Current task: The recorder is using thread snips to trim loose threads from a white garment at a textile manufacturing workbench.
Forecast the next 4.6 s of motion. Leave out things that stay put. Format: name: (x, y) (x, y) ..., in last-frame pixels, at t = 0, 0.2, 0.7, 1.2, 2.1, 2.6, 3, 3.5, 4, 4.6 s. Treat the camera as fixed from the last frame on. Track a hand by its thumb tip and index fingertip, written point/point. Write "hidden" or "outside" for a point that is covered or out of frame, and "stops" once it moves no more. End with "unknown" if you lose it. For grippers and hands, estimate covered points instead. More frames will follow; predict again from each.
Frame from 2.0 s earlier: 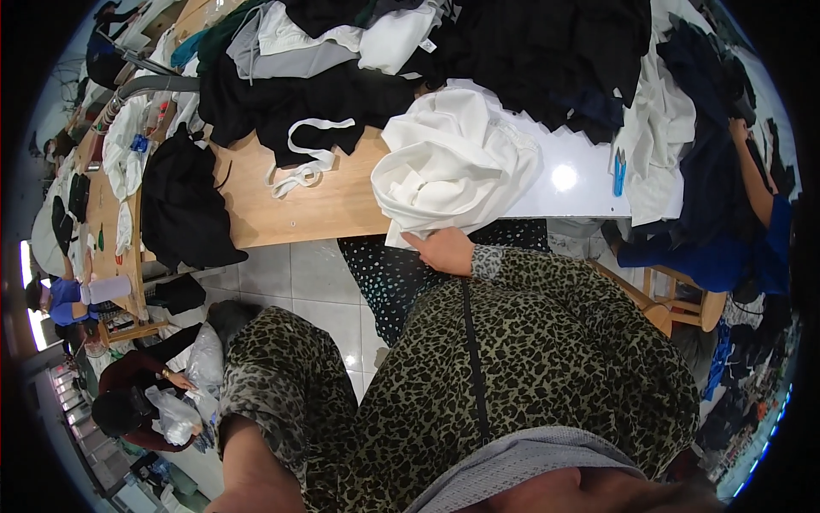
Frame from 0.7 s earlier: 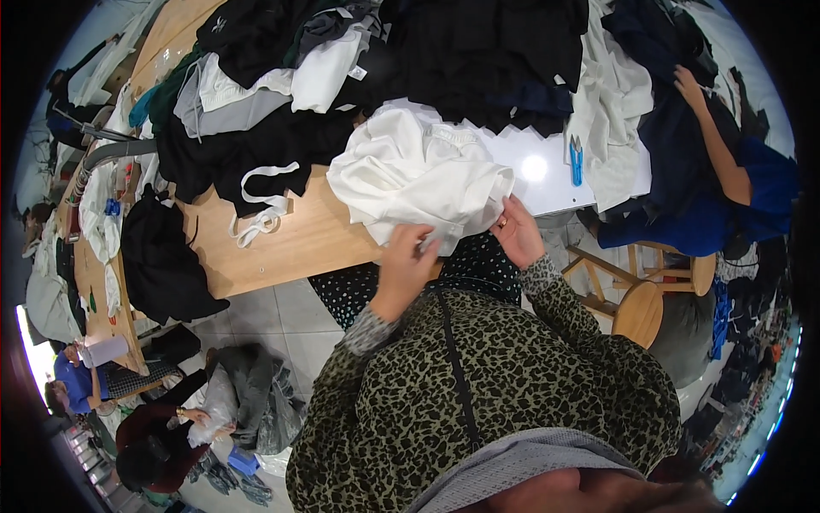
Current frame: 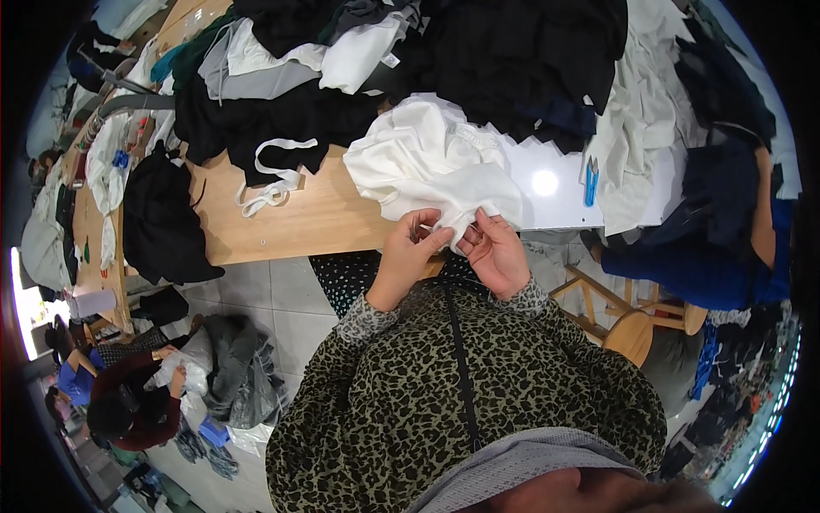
red-handled metal thread snips: (427, 230) (418, 229) (418, 226) (406, 225) (412, 220) (416, 217) (428, 239) (434, 233) (439, 231) (438, 241)
left hand: (449, 231)/(439, 218) (443, 229)/(440, 222) (448, 225)/(446, 218) (436, 222)/(432, 221) (442, 217)/(442, 214) (433, 212)/(424, 190) (438, 249)/(425, 223) (442, 245)/(429, 225) (446, 243)/(432, 225) (454, 242)/(436, 208)
right hand: (485, 210)/(472, 205) (482, 210)/(469, 206) (488, 208)/(471, 194) (499, 201)/(487, 197) (466, 227)/(470, 201) (470, 220)/(475, 192) stops

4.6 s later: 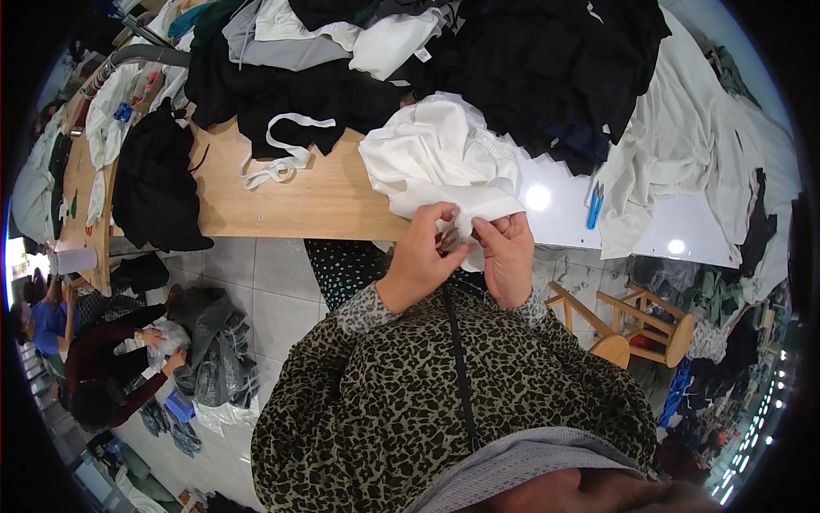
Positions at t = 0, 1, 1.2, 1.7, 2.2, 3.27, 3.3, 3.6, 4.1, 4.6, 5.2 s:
red-handled metal thread snips: (447, 239) (398, 198) (399, 198) (409, 197) (419, 209) hidden hidden hidden (434, 211) (429, 211) (422, 211)
left hand: (462, 241)/(450, 206) (421, 195)/(424, 202) (422, 196)/(424, 204) (432, 199)/(431, 203) (442, 219)/(438, 213) (445, 252)/(455, 235) (447, 255)/(457, 239) (449, 213)/(446, 200) (461, 212)/(460, 216) (462, 212)/(460, 218) (456, 213)/(452, 218)
right hand: (482, 218)/(492, 193) (461, 203)/(454, 207) (472, 195)/(461, 202) (471, 204)/(461, 212) (454, 228)/(454, 219) (471, 238)/(455, 236) (480, 223)/(462, 216) (476, 224)/(468, 205) (466, 230)/(470, 210) (471, 233)/(477, 205) (481, 225)/(494, 192)

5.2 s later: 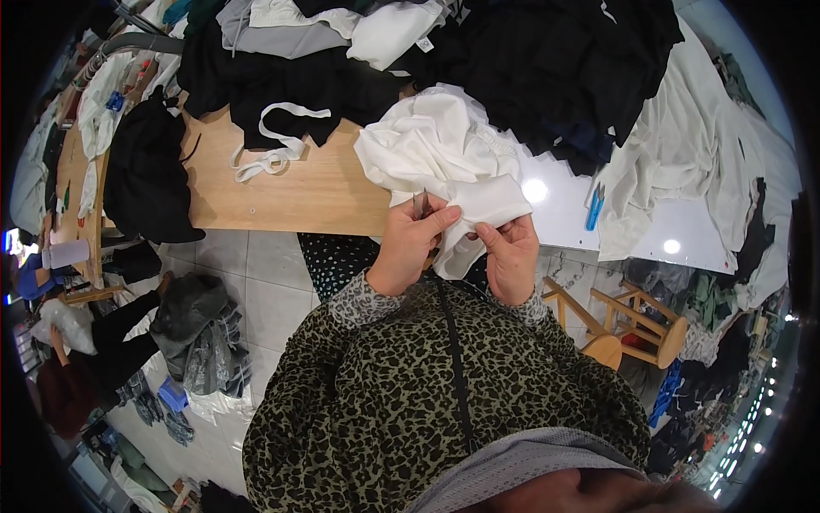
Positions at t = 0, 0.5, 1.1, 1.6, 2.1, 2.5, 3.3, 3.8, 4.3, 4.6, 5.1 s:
white garment: (442, 159) (444, 161) (445, 171) (445, 169) (446, 163) (446, 164) (444, 160) (445, 160) (443, 164) (436, 163) (441, 195)
red-handled metal thread snips: (420, 206) (434, 242) hidden hidden (437, 217) (446, 221) (438, 210) (434, 207) (449, 238) (429, 223) (451, 142)
left hand: (456, 210)/(451, 215) (468, 256)/(441, 228) (430, 240)/(438, 233) (430, 235)/(433, 222) (468, 223)/(466, 219) (471, 229)/(466, 232) (467, 214)/(463, 211) (464, 214)/(463, 212) (468, 246)/(454, 227) (443, 223)/(442, 217) (451, 145)/(457, 132)
right hand: (481, 223)/(495, 190) (487, 218)/(504, 189) (513, 210)/(519, 187) (498, 223)/(504, 201) (505, 218)/(508, 189) (494, 220)/(520, 188) (492, 219)/(516, 185) (481, 226)/(521, 178) (479, 224)/(522, 176) (469, 237)/(505, 210) (471, 174)/(453, 181)

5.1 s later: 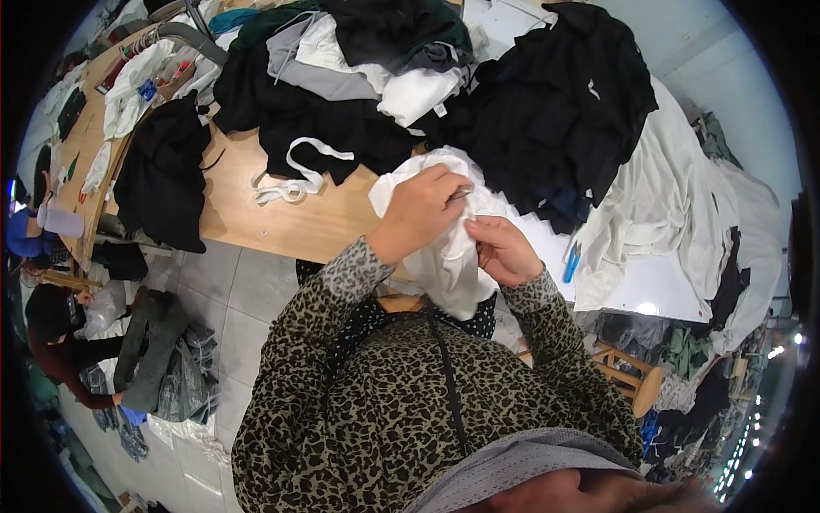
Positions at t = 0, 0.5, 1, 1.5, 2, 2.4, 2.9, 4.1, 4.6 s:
white garment: (446, 236) (481, 215) (456, 209) stops
red-handled metal thread snips: (459, 194) (456, 212) (435, 252) (427, 246) (427, 243) (437, 238) (428, 220) (436, 236) (429, 225)
left hand: (459, 196)/(464, 185) (482, 223)/(476, 193) (443, 252)/(451, 242) (435, 246)/(442, 236) (453, 243)/(446, 233) (465, 240)/(462, 229) (455, 228)/(452, 220) (461, 239)/(459, 240) (455, 225)/(455, 233)
right hand: (472, 220)/(457, 225) (545, 221)/(526, 202) (506, 220)/(486, 210) (501, 226)/(484, 212) (481, 241)/(487, 214) (477, 247)/(491, 215) (482, 243)/(493, 210) (482, 248)/(517, 212) (480, 248)/(512, 212)

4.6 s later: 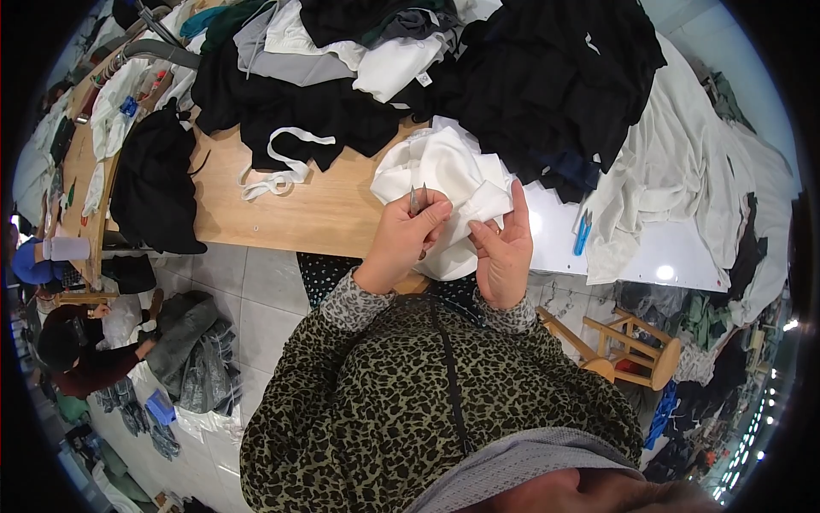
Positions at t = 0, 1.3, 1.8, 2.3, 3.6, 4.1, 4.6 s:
red-handled metal thread snips: (418, 205) hidden (423, 207) (425, 210) (449, 233) (450, 236) (454, 223)
left hand: (445, 203)/(447, 211) (458, 230)/(454, 222) (451, 212)/(448, 212) (450, 217)/(448, 224) (451, 249)/(442, 224) (450, 250)/(443, 226) (468, 227)/(460, 212)
right hand: (476, 226)/(512, 184) (469, 233)/(495, 191) (473, 229)/(499, 196) (468, 231)/(465, 205) (483, 215)/(476, 218) (481, 221)/(474, 223) (495, 209)/(484, 192)

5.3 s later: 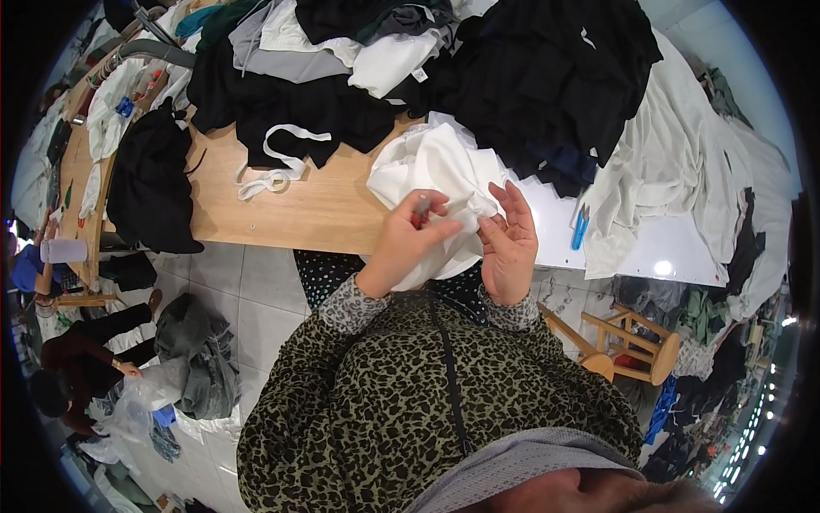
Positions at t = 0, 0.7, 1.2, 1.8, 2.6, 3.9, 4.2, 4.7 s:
white garment: (437, 182) (436, 182) (436, 181) (437, 183) (433, 177) (443, 196) (444, 203) (449, 204)
red-handled metal thread snips: (422, 209) (443, 218) (452, 223) (445, 211) (430, 265) (400, 245) hidden hidden
left hand: (454, 212)/(447, 207) (455, 230)/(449, 201) (460, 237)/(449, 212) (453, 226)/(446, 209) (432, 264)/(446, 253) (428, 248)/(415, 230) (411, 257)/(409, 243) (403, 265)/(402, 256)
right hand: (487, 219)/(504, 184) (483, 216)/(491, 193) (481, 216)/(489, 196) (483, 217)/(489, 197) (434, 222)/(440, 203) (527, 200)/(507, 185) (538, 205)/(526, 196) (545, 213)/(535, 206)

